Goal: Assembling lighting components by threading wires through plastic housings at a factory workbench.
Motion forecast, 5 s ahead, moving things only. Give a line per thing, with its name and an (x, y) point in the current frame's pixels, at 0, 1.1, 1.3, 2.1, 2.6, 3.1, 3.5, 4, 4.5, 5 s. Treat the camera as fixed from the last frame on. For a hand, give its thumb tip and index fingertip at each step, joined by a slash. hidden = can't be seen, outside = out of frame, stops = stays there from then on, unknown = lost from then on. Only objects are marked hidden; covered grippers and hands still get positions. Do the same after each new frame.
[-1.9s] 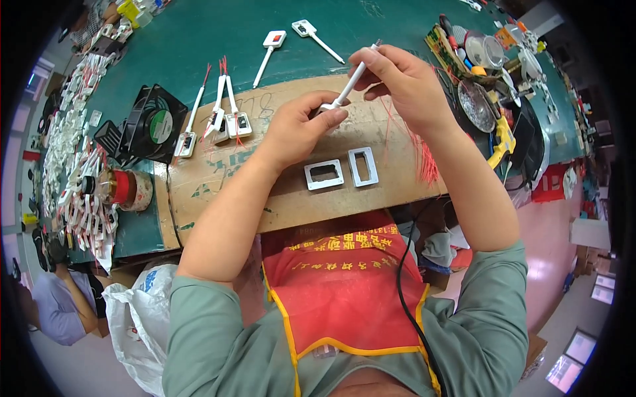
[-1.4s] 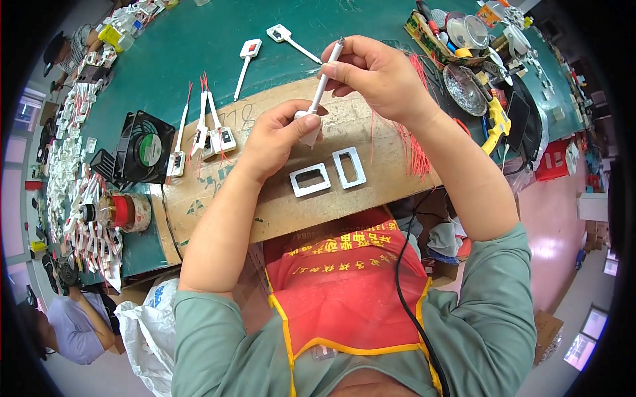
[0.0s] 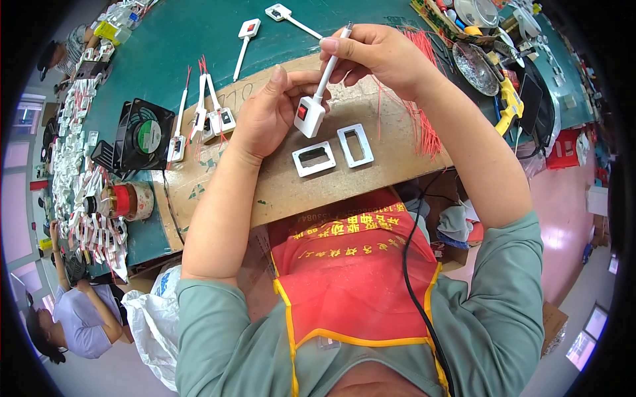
white plastic housing with stem: (317, 97) (286, 99) (288, 97) (289, 104) (292, 107) stops
pair of thin red wires: hidden hidden (433, 73) outside outside outside outside outside outside outside
left hand: (284, 69)/(326, 78) (279, 71)/(293, 66) (279, 71)/(294, 67) (279, 69)/(301, 70) (294, 73)/(314, 76) (299, 78)/(315, 78) (299, 77)/(316, 78) (300, 76)/(316, 75) (304, 79)/(321, 78) (304, 79)/(321, 79)
right hand: (327, 42)/(329, 58) (420, 75)/(427, 81) (429, 69)/(431, 76) outside outside outside outside outside outside outside

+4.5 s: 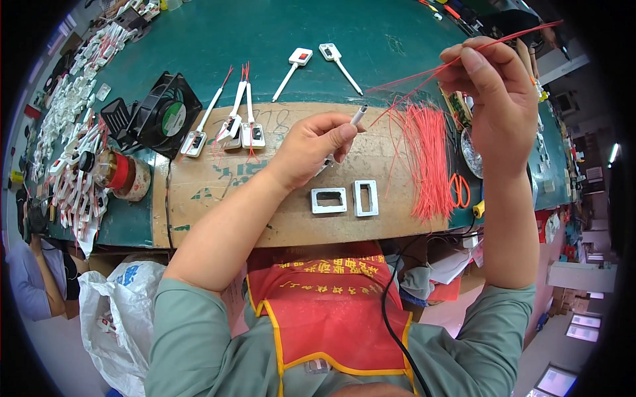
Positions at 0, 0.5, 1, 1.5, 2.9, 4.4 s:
pair of thin red wires: (454, 62) (453, 65) (454, 62) (430, 52) (396, 66) (427, 49)
left hand: (352, 128)/(362, 132) (352, 129)/(362, 132) (351, 129)/(360, 133) (353, 133)/(362, 135) (346, 122)/(357, 114) (337, 111)/(347, 111)
right hand: (476, 58)/(465, 46) (476, 61)/(461, 49) (477, 55)/(462, 42) (452, 36)/(441, 34) (400, 57)/(394, 44) (477, 18)/(454, 13)

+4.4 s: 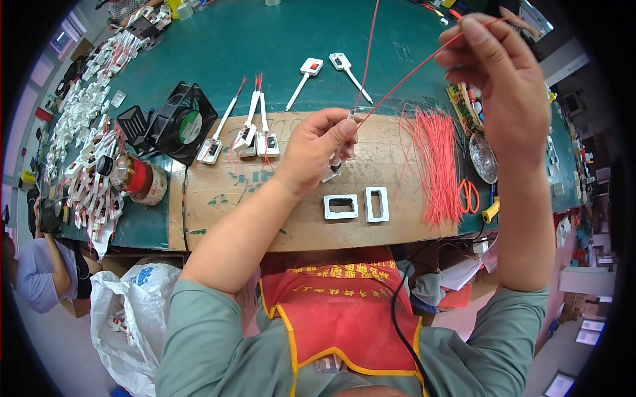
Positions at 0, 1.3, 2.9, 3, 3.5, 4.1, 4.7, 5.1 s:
pair of thin red wires: (427, 62) (385, 31) (371, 80) (367, 79) (355, 95) (358, 106) (356, 110) (358, 115)
right hand: (472, 28)/(451, 23) (451, 14)/(438, 10) (372, 84)/(365, 71) (366, 94)/(363, 85) (347, 86)/(341, 98) (358, 82)/(351, 85) (356, 91)/(348, 95) (358, 94)/(350, 96)

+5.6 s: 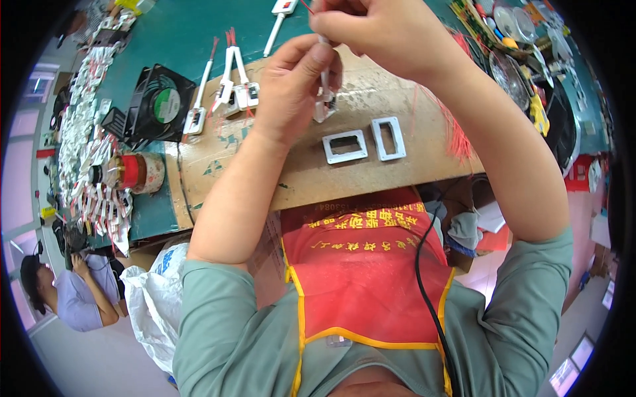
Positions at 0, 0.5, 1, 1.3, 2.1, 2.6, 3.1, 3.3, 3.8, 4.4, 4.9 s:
white plastic housing with stem: (325, 89) (319, 84) (220, 79) (219, 82) (218, 91) stops
white plastic housing with stem: (278, 20) (278, 20) (278, 20) (276, 20) (341, 48) (323, 62) (339, 74) (342, 75) stops
pair of thin red wires: (316, 20) (316, 19) (234, 33) hidden hidden (222, 43) stops
pair of thin red wires: hidden hidden hidden hidden hidden (489, 74) outside outside outside outside outside
left hand: (323, 49)/(338, 43) (317, 37)/(331, 42) (236, 26)/(220, 28) (267, 39)/(254, 40) (310, 14)/(312, 9) (299, 15)/(324, 12) (332, 26)/(354, 39) (340, 32)/(360, 44) (351, 39)/(368, 50) (353, 38)/(375, 53) (353, 40)/(373, 52)
right hand: (322, 16)/(328, 19) (357, 40)/(352, 14) (481, 121)/(481, 116) (469, 119)/(476, 120) (463, 97)/(469, 101) (488, 79)/(483, 82) outside outside unknown

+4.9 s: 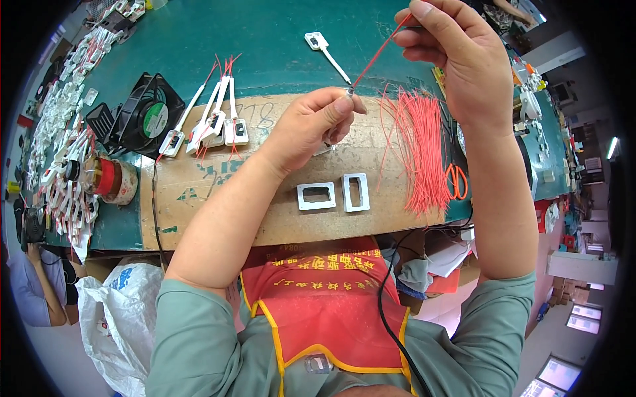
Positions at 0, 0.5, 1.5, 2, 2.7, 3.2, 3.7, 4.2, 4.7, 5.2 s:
pair of thin red wires: (405, 20) (399, 19) (395, 25) (397, 22) (365, 49) (386, 43) (384, 36) (354, 48) (362, 46) (361, 50)
right hand: (422, 1)/(414, 8) outside/(408, 4) (415, 0)/(409, 4) (414, 0)/(408, 4) (377, 43)/(375, 43) (403, 30)/(394, 29) (417, 1)/(408, 7) (362, 60)/(359, 52) (345, 60)/(351, 70) (336, 75)/(346, 71)

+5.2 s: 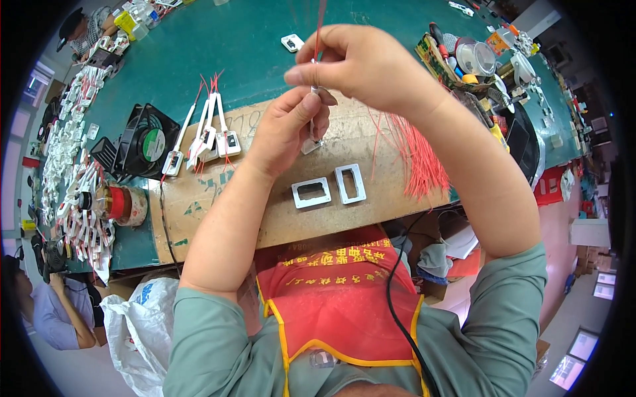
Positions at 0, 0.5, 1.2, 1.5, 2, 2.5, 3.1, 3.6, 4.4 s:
white plastic housing with stem: (312, 129) (312, 128) (311, 127) (311, 127) (311, 129) (312, 128) (278, 101) stops
pair of thin red wires: (317, 45) (312, 61) (311, 59) (312, 61) (305, 61) (309, 73) (272, 98) (274, 97) (266, 91)
left hand: (311, 94)/(331, 103) (310, 91)/(329, 100) (308, 91)/(328, 101) (310, 92)/(328, 101) (306, 89)/(323, 102) (307, 91)/(328, 98) (226, 68)/(254, 64) (231, 68)/(259, 65) (233, 69)/(259, 66)
right hand: (296, 74)/(309, 68) (304, 59)/(327, 66) (318, 70)/(324, 69) (311, 78)/(327, 76) (307, 76)/(309, 78) (304, 60)/(308, 70) (320, 131)/(324, 125) (316, 131)/(318, 133) (314, 127)/(317, 125)

